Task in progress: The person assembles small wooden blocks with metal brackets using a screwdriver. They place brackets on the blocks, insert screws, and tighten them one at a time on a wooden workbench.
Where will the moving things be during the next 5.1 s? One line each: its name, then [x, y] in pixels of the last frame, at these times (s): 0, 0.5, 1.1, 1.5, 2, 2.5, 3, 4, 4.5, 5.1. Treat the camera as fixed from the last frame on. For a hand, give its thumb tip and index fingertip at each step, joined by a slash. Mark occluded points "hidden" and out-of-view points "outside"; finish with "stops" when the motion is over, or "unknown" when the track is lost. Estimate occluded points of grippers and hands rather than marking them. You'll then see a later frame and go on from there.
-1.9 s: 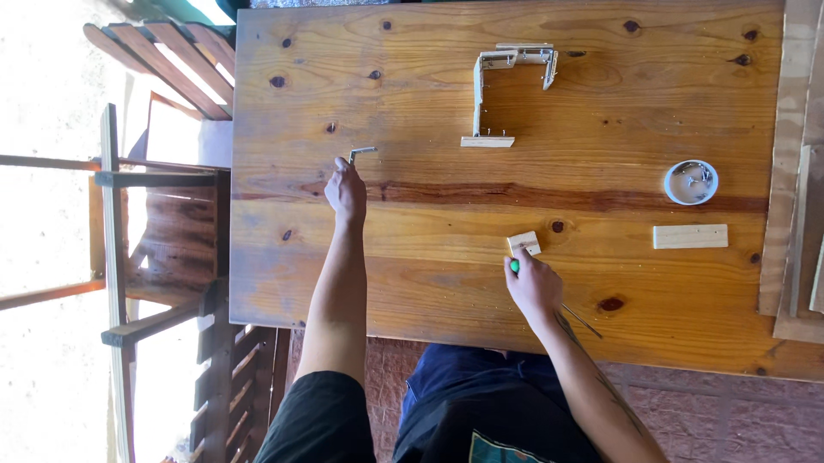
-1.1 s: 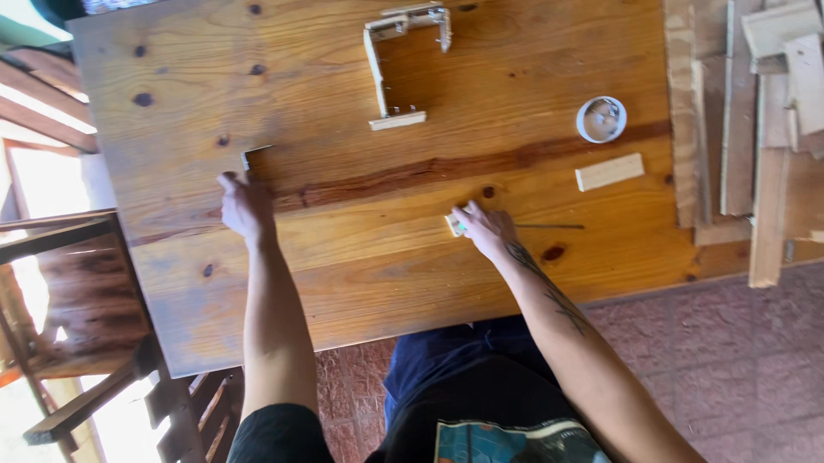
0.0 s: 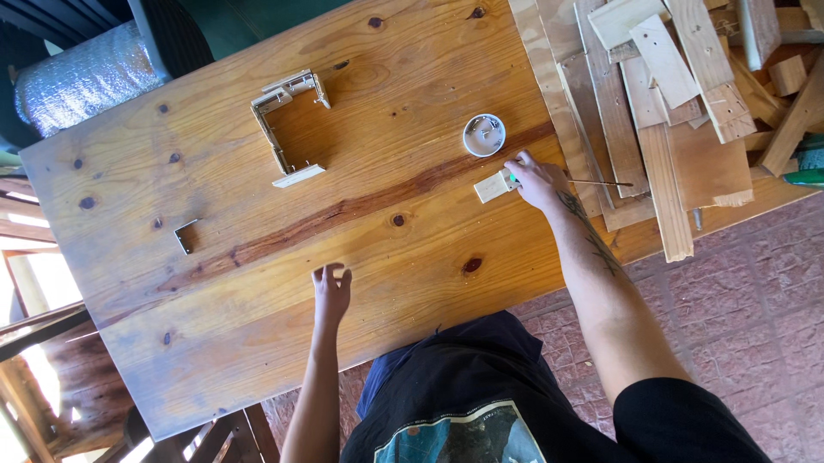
green-handled screwdriver: [566, 180] [544, 174] [541, 172] [550, 177] [555, 172] [562, 170] [543, 164] [543, 172] [512, 260] [477, 266]
small square wooden block with holes: [512, 177] [523, 168] [519, 174] [526, 184] [531, 180] [536, 176] [525, 168] stops
long pale wooden slat: [496, 185] [496, 185] [496, 185] [507, 177] [518, 191] [518, 192] [514, 168] [502, 174] stops
left hand: [349, 269]/[342, 263] [321, 203]/[308, 190] [465, 229]/[465, 209] [479, 213]/[482, 179] [483, 211]/[505, 182] [534, 199]/[490, 159] [505, 194]/[491, 149] [456, 191]/[459, 169] [299, 182]/[299, 169] [330, 123]/[302, 110]
right hand: [519, 186]/[505, 168] [514, 176]/[535, 161] [510, 163]/[541, 170] [524, 167]/[541, 182] [530, 159]/[539, 174] [536, 158]/[555, 170] [516, 156]/[537, 165] [522, 186]/[527, 140] [467, 247]/[475, 240] [440, 247]/[448, 242]

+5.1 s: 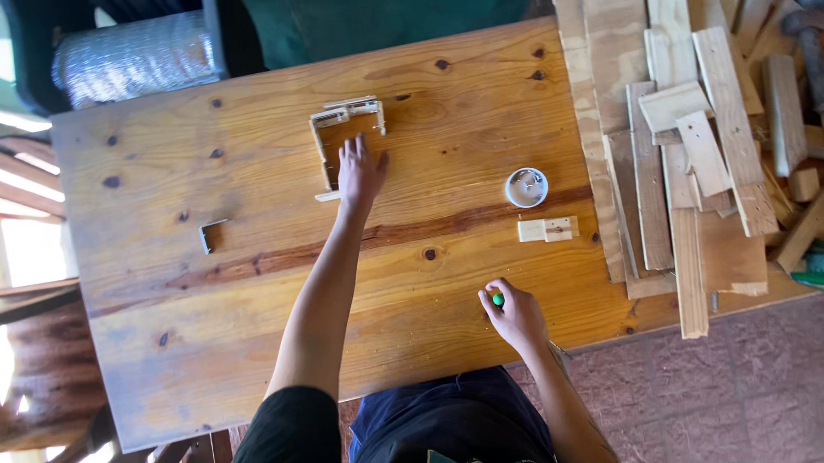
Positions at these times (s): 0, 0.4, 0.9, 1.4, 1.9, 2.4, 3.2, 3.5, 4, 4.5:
green-handled screwdriver: [518, 318] [539, 319] [492, 287] [465, 307] [437, 312] [432, 311] [424, 318] [416, 315] [402, 327] [415, 318]
rectangular wooden slat: [350, 102] [385, 92] [410, 261] [412, 299] [412, 293] stops
small wooden block with metal bracket: [381, 118] [402, 112] [402, 286] [384, 303] [387, 297] stops
left hand: [386, 151]/[362, 133] [403, 124]/[402, 127] [388, 291]/[394, 288] [392, 310]/[394, 309] [415, 331]/[406, 299] [411, 319]/[408, 294] stops
right hand: [482, 292]/[489, 288] [509, 295]/[516, 297] [480, 288]/[481, 273] [452, 306]/[467, 293] [432, 312]/[447, 300] [428, 311]/[443, 299] [419, 321]/[440, 310] [416, 315]/[440, 315] [420, 326]/[423, 329] [415, 331]/[419, 316]

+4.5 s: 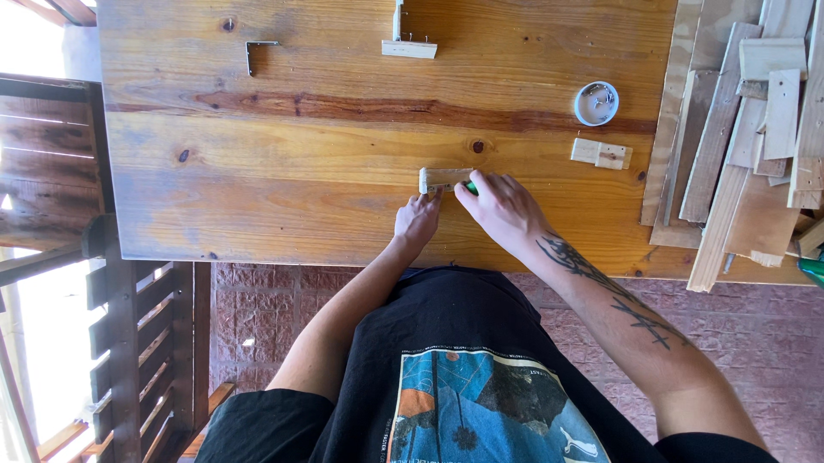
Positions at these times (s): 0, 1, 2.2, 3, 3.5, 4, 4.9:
green-handled screwdriver: [463, 188] [466, 187] [597, 127] [497, 159] [466, 170] [462, 170] [450, 167]
small wooden block with metal bracket: [424, 181] [423, 182] [425, 169] [433, 156] stops
left hand: [434, 209]/[443, 188] [433, 213]/[441, 188] [424, 214]/[436, 182] [425, 205]/[435, 174] stops
right hand: [460, 199]/[467, 187] [466, 192]/[470, 165] [592, 125]/[592, 124] [493, 155]/[510, 146] [465, 170]/[477, 166] [465, 170]/[478, 166] [444, 158]/[478, 170]

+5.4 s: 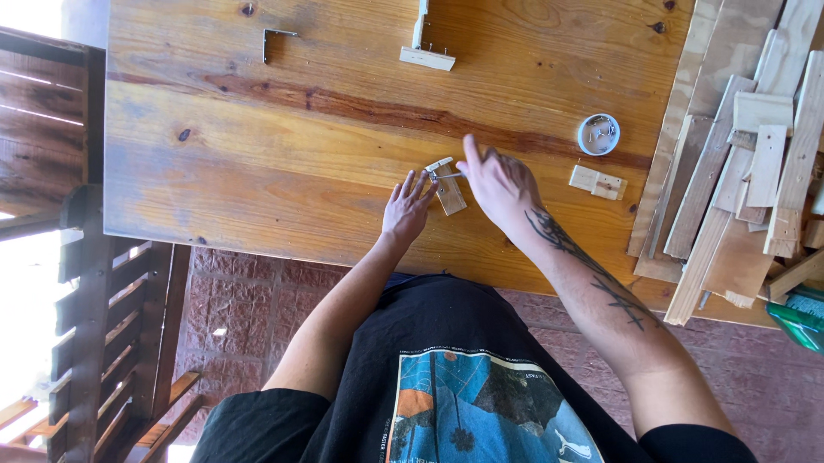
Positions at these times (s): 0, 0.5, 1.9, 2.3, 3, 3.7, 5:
green-handled screwdriver: [458, 175] [453, 175] [475, 200] [553, 183] [517, 231] [588, 222] [554, 199]
rectangular wooden slat: [449, 190] [449, 191] hidden [445, 194] [456, 194] [574, 198] [608, 186]
small wooden block with metal bracket: [439, 165] [439, 165] [436, 165] [442, 168] [454, 168] [407, 197] [449, 190]
left hand: [422, 210]/[438, 184] [422, 210]/[437, 184] [418, 210]/[434, 189] [420, 213]/[437, 186] [453, 182]/[444, 147] [407, 205]/[398, 195] [443, 194]/[437, 179]
right hand: [459, 162]/[471, 140] [457, 178]/[463, 158] [429, 176]/[436, 180] [541, 174]/[542, 175] [463, 207]/[486, 188] [570, 220]/[588, 199] [549, 191]/[567, 187]

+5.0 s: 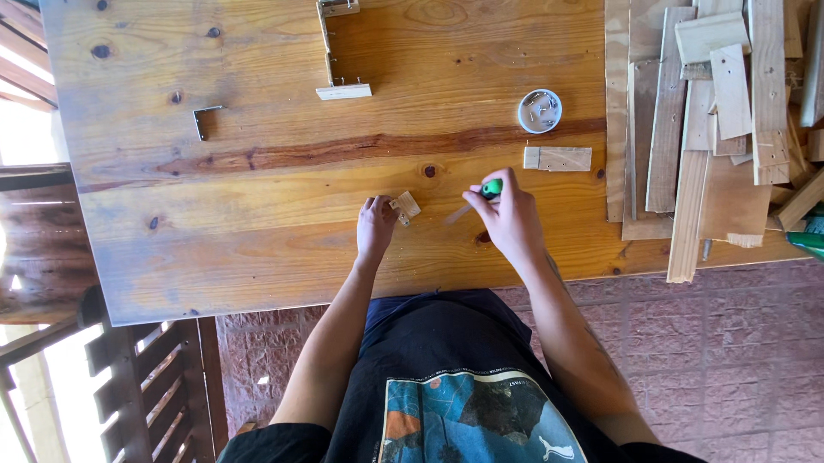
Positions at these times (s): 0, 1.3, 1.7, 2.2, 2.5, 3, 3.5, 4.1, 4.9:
green-handled screwdriver: [478, 198] [395, 201] [389, 204] [384, 206] [390, 207] [390, 206] [386, 208] [405, 209] [416, 223]
right hand: [470, 192]/[487, 183] [386, 197]/[411, 196] [384, 199]/[414, 203] [375, 209]/[389, 182] [392, 209]/[398, 194] [392, 203]/[400, 194] [376, 200]/[405, 185] [408, 208]/[412, 205] [420, 224]/[422, 221]

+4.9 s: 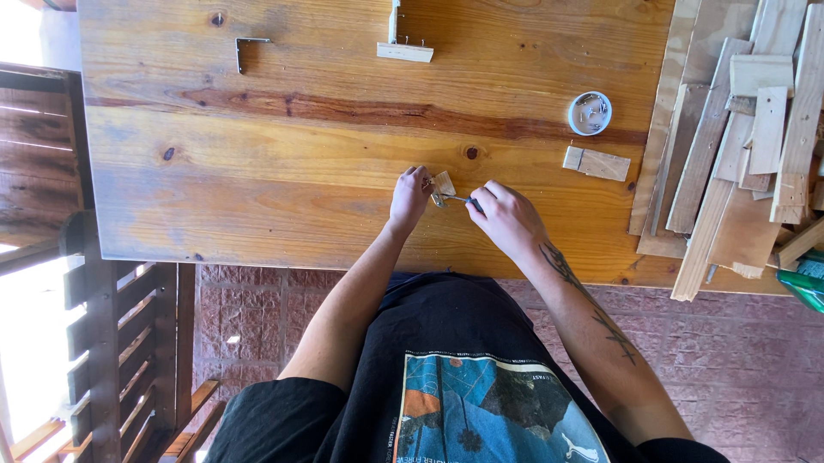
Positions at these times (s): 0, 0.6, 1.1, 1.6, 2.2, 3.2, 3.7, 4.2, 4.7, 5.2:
green-handled screwdriver: [469, 201] [470, 205] [462, 203] [456, 200] [459, 200] [464, 202] [476, 189] [478, 189] [498, 185] [591, 133]
small wooden block with metal bracket: [443, 185] [442, 186] [443, 186] [443, 186] [443, 187] [441, 187] [441, 188] [428, 193] [437, 190] [435, 190]
left hand: [434, 187]/[429, 178] [434, 187]/[428, 178] [434, 186]/[427, 177] [434, 187]/[429, 180] [433, 187]/[429, 182] [431, 187]/[427, 181] [431, 187]/[427, 180] [429, 189]/[419, 159] stops
right hand: [473, 203]/[475, 200] [473, 206]/[477, 204] [458, 211]/[459, 206] [460, 206]/[464, 193] [462, 201]/[477, 185] [470, 210]/[471, 195] [473, 192]/[474, 182] [437, 190]/[439, 192] [458, 168]/[453, 164] [572, 131]/[575, 127]

